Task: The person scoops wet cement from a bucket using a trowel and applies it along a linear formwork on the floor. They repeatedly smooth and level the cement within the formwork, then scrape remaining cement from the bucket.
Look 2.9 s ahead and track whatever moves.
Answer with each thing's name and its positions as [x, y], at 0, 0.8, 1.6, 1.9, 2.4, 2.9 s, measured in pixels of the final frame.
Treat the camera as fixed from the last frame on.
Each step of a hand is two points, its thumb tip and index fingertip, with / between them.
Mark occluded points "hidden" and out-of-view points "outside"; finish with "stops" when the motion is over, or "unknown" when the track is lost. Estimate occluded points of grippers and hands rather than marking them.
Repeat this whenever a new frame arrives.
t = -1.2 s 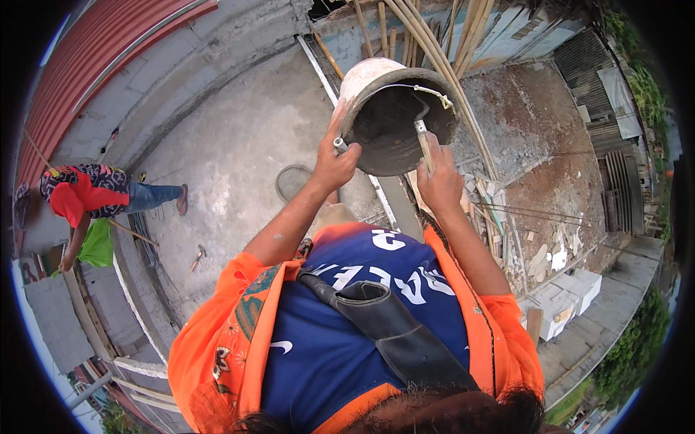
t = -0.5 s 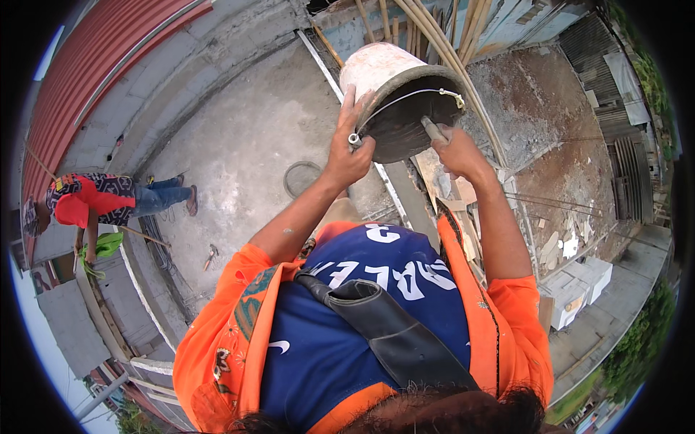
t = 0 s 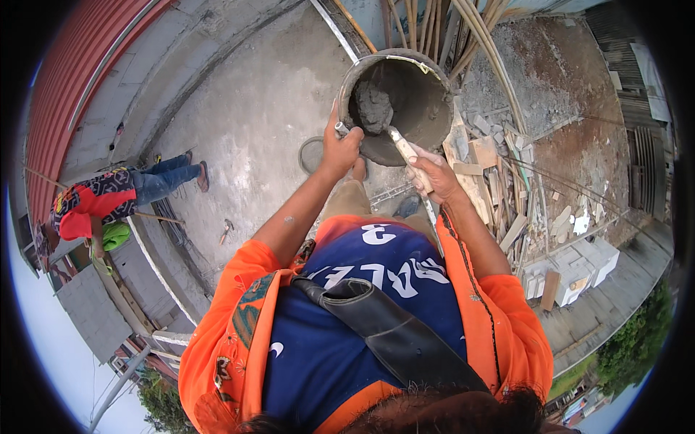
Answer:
white cement-coated bucket: [396, 106] [301, 114] [408, 104] [419, 117] [415, 128] [406, 132]
metal trowel with pale handle: [391, 130] [394, 63] [437, 106] [433, 111] [413, 148] [429, 126]
left hand: [357, 132]/[350, 103] [287, 138]/[277, 128] [365, 148]/[348, 102] [369, 159]/[355, 116] [363, 171]/[348, 127] [362, 176]/[344, 129]
right hand: [413, 159]/[405, 144] [393, 88]/[402, 72] [434, 161]/[441, 124] [446, 174]/[446, 137] [450, 189]/[435, 158] [440, 180]/[440, 147]

